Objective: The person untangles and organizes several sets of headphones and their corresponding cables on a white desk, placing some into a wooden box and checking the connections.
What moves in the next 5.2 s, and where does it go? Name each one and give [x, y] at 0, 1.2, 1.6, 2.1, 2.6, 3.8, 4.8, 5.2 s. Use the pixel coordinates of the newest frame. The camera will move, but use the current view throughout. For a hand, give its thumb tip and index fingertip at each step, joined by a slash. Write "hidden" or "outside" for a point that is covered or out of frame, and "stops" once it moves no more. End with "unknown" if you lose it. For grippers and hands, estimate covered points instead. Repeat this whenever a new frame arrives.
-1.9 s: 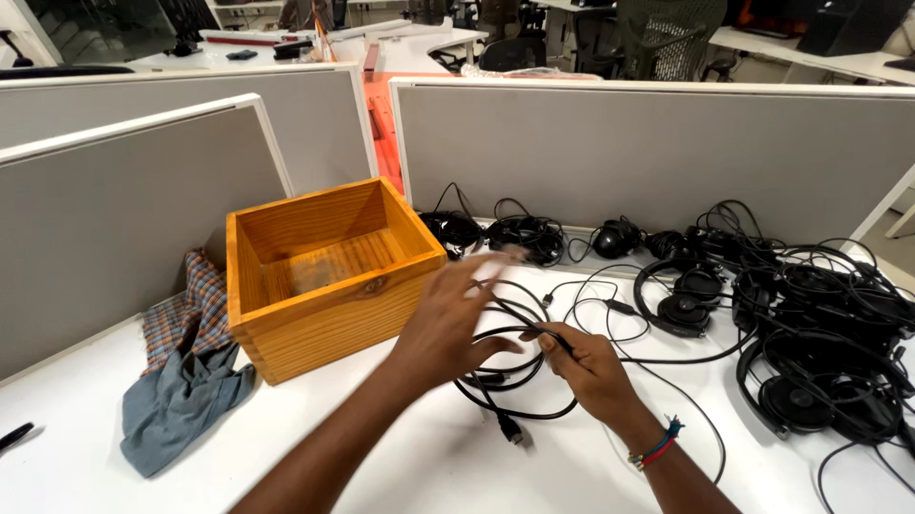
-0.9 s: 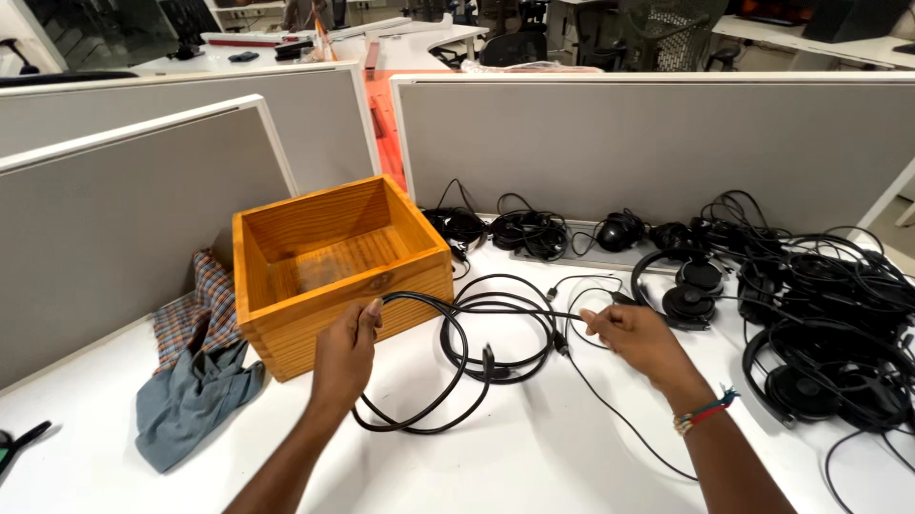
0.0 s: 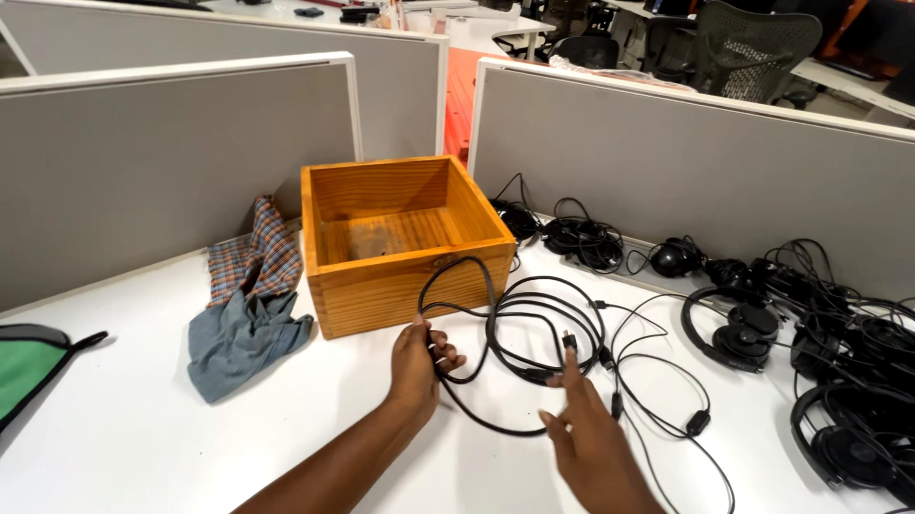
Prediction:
thick black HDMI cable: [479, 350] [490, 377] [484, 374] [502, 408] [516, 425] [536, 406] [589, 323] [552, 311]
left hand: [416, 316]/[433, 329] [433, 316]/[438, 304] [434, 318]/[446, 314] [407, 293]/[452, 310] [473, 353]/[465, 315] [509, 369]/[496, 317] [608, 260]/[621, 273] [530, 240]/[553, 258]
right hand: [541, 415]/[568, 346] [670, 395]/[668, 365] [615, 452]/[668, 394] [757, 373]/[754, 452] [621, 363]/[624, 387] [705, 429]/[684, 437] [627, 296]/[616, 295] [588, 299]/[576, 289]

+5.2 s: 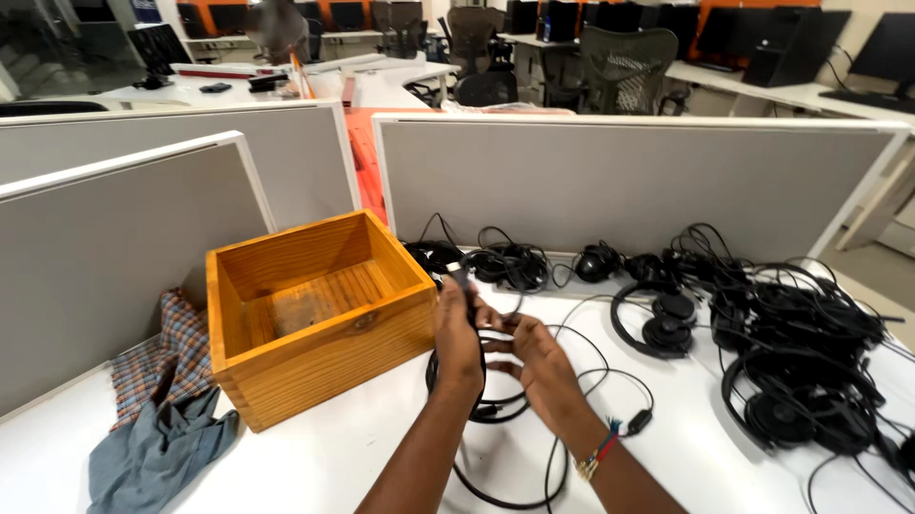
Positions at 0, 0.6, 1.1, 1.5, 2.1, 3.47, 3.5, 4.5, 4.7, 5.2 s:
thick black HDMI cable: [483, 350] [443, 313] [521, 305] [507, 322] [423, 296] [399, 334] [399, 334] [441, 315] [452, 315] [488, 338]
black wired headphones: [795, 403] [795, 403] [795, 403] [795, 403] [795, 403] [795, 403] [795, 403] [716, 396] stops
left hand: [447, 284]/[474, 297] [363, 239]/[408, 250] [477, 287]/[506, 289] [459, 270]/[479, 277] [311, 236]/[337, 237] [335, 273]/[348, 298] [338, 274]/[350, 297] [374, 252]/[395, 278] [416, 257]/[429, 288] [475, 299]/[471, 319]
right hand: [514, 330]/[504, 322] [476, 373]/[478, 365] [504, 347]/[513, 341] [534, 383]/[535, 357] [779, 296]/[765, 286] [695, 297]/[687, 278] [691, 295]/[683, 273] [648, 309]/[671, 305] [599, 308]/[664, 270] [518, 400]/[513, 383]

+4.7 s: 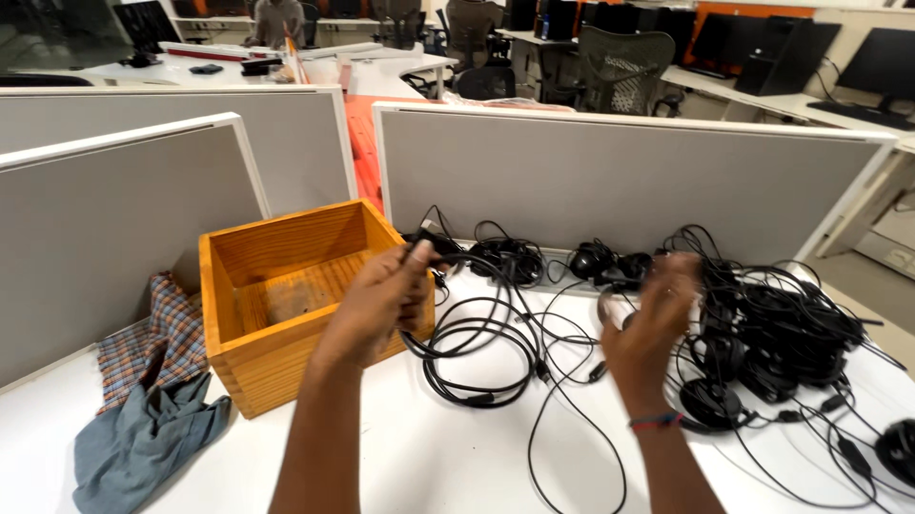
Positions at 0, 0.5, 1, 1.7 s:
thick black HDMI cable: [460, 300] [491, 325] [495, 334] [564, 334]
left hand: [426, 241]/[437, 273] [481, 286]/[477, 305] [502, 311]/[486, 329] [544, 356]/[575, 371]
right hand: [600, 300]/[666, 264] [518, 388]/[513, 371] [531, 347]/[526, 355] [600, 302]/[554, 308]

